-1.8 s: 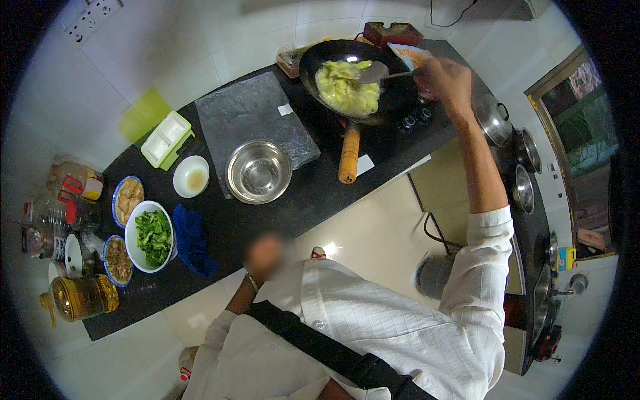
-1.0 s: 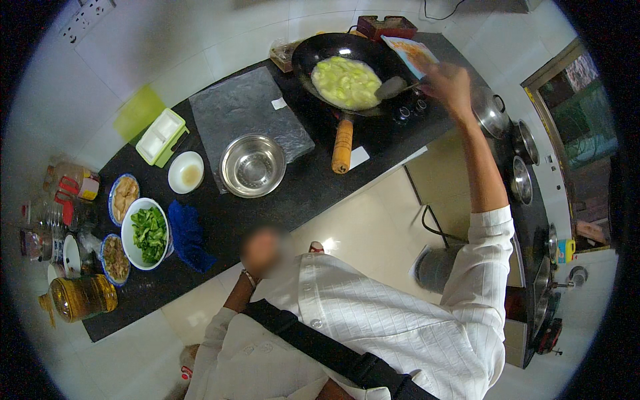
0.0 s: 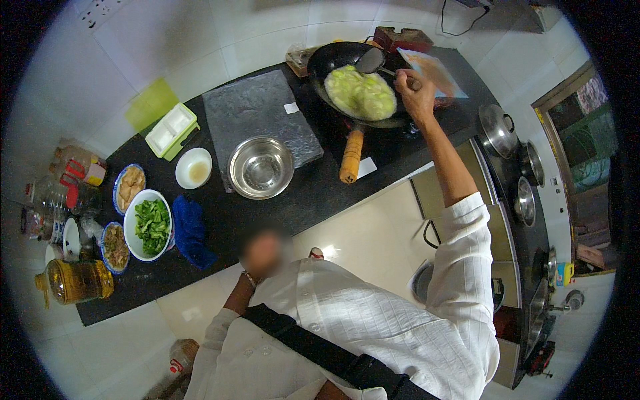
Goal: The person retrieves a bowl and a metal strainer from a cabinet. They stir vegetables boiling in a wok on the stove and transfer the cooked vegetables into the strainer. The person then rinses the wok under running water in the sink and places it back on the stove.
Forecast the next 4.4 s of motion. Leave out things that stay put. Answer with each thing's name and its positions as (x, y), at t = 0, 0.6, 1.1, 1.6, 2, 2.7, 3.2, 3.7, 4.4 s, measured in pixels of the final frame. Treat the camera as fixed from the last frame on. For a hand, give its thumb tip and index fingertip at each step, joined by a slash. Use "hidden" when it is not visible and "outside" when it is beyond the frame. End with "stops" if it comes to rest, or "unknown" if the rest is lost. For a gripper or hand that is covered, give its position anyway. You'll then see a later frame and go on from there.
metal spatula with wooden handle: (388, 72) (378, 76) (393, 86) (377, 92) (422, 108) (424, 102) (389, 78) (387, 94) (375, 119)
right hand: (399, 74)/(398, 73) (395, 76)/(390, 77) (437, 59)/(436, 65) (426, 65)/(421, 69) (454, 61)/(452, 75) (444, 78)/(443, 84) (414, 85)/(407, 83) (415, 98)/(407, 98) (389, 162)/(383, 156)

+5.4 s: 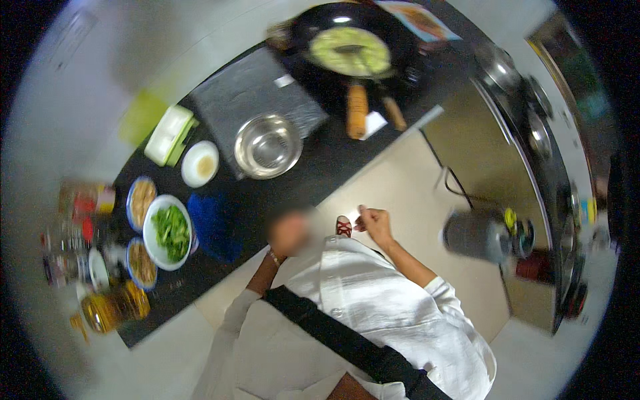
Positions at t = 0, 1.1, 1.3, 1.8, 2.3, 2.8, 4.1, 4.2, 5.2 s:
small white bowl: (200, 164) (200, 164) (200, 164) (200, 164) (200, 164) (200, 164) (353, 273) (366, 278) (501, 348)
left hand: (303, 220)/(302, 218) (298, 221)/(297, 218) (294, 212)/(295, 211) (304, 227)/(301, 219) (281, 198)/(284, 194) (228, 184)/(233, 184) (330, 266)/(335, 247) (342, 269)/(347, 251) (488, 336)/(493, 326)
right hand: (361, 208)/(359, 222) (358, 298)/(351, 308) (353, 340)/(355, 342) (315, 396)/(316, 386) outside/(313, 392) outside/(337, 394) (353, 390)/(358, 383) (361, 386)/(365, 380) (462, 364)/(458, 361)

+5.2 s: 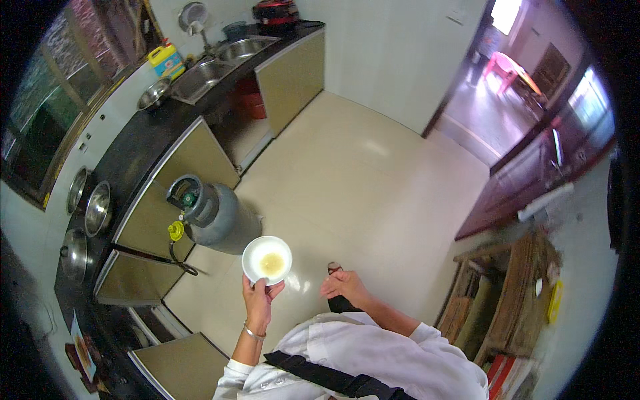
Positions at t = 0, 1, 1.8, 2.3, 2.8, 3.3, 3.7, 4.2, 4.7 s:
small white bowl: (267, 261) (240, 85) (184, 8) (187, 16) (182, 16) (148, 33) (151, 76) (150, 113) (138, 131)
left hand: (264, 280)/(255, 266) (232, 110)/(232, 111) (202, 111)/(201, 113) (227, 79)/(227, 81) (218, 69)/(218, 70) (194, 109)/(194, 111) (187, 131)/(189, 135) (186, 137)/(186, 143) (193, 137)/(193, 145)
right hand: (327, 279)/(325, 284) (262, 102)/(258, 108) (205, 16)/(196, 29) (197, 29)/(185, 44) (180, 41)/(170, 56) (163, 40)/(157, 54) (164, 76)/(163, 84) (160, 114)/(158, 119) (146, 130)/(145, 134)

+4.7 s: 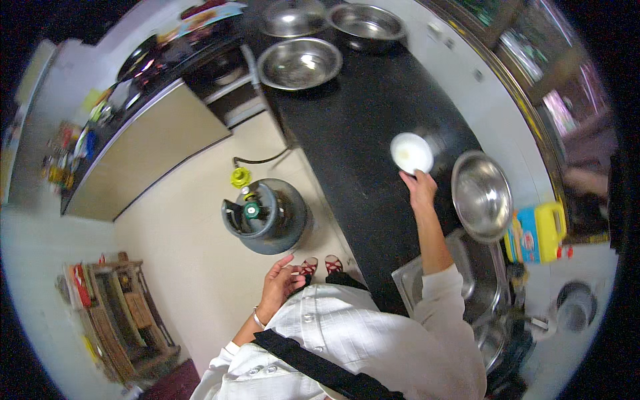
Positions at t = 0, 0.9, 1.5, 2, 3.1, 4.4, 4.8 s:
metal spatula with wooden handle: hidden (124, 77) (124, 77) (124, 77) (126, 71) (137, 37) (136, 45)
left hand: (289, 266)/(292, 258) (211, 268)/(216, 261) (160, 266)/(163, 260) (132, 200)/(135, 197) (113, 132)/(116, 130) (121, 125)/(125, 125) (123, 120)/(125, 118)
right hand: (416, 170)/(415, 164) (300, 187)/(310, 177) (173, 183)/(175, 179) (140, 128)/(141, 127) (120, 89)/(121, 88) (122, 27)/(127, 28) (128, 39)/(130, 40)

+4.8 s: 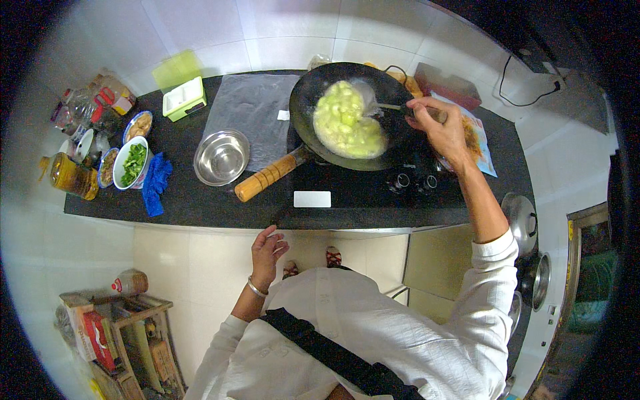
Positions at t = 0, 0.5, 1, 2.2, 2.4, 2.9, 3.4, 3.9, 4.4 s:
metal spatula with wooden handle: (392, 107) (408, 137) (376, 115) (369, 120) (372, 121) (390, 128) (404, 120) (410, 116) (408, 137)
small stainless steel bowl: (221, 158) (221, 158) (221, 158) (220, 158) (215, 153) (251, 95) (319, 95) (318, 94) (293, 91)
pale green vegetable slices: (347, 120) (346, 121) (342, 111) (343, 112) (345, 113) (348, 114) (353, 75) (316, 105) (291, 102)
left hand: (275, 237)/(276, 228) (274, 240)/(274, 231) (275, 237)/(274, 229) (219, 179)/(213, 174) (213, 176)/(206, 170) (230, 117)/(228, 105) (302, 100)/(300, 89) (297, 104)/(297, 93) (261, 108)/(264, 98)
right hand: (419, 105)/(412, 106) (458, 95)/(452, 105) (419, 112)/(409, 114) (411, 139)/(401, 136) (415, 144)/(406, 141) (436, 157)/(425, 153) (457, 170)/(445, 163) (438, 174)/(436, 164) (421, 168)/(420, 161)

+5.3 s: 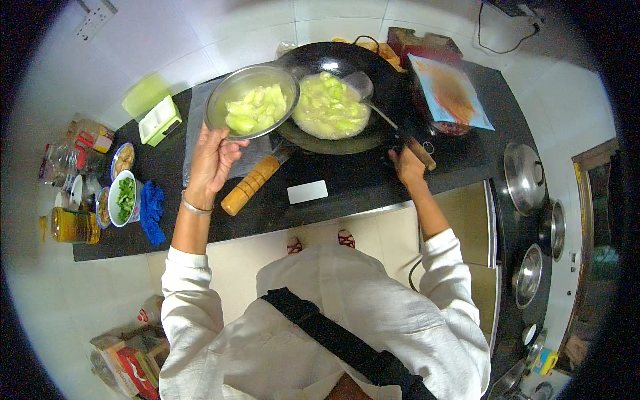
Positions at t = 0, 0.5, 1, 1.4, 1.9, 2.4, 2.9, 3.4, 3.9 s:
metal spatula with wooden handle: (388, 120) (393, 99) (409, 108) (380, 114) (370, 118) (374, 125) (386, 107) (363, 108) (410, 103)
small stainless steel bowl: (252, 102) (252, 101) (246, 103) (240, 107) (238, 111) (237, 110) (264, 100) (284, 97) (261, 97)
pale green vegetable slices: (256, 109) (255, 108) (249, 111) (244, 114) (242, 119) (241, 117) (261, 108) (282, 103) (263, 102)
left hand: (226, 127)/(226, 112) (224, 129)/(225, 113) (223, 129)/(222, 114) (221, 134)/(218, 116) (219, 138)/(217, 121) (221, 134)/(218, 118) (251, 116)/(248, 100) (263, 114)/(262, 98) (236, 119)/(233, 101)
right hand: (394, 152)/(401, 137) (406, 123)/(404, 114) (445, 76)/(442, 87) (404, 118)/(395, 113) (385, 117)/(376, 111) (396, 130)/(387, 123) (432, 139)/(419, 127) (415, 172)/(410, 154) (467, 65)/(459, 82)

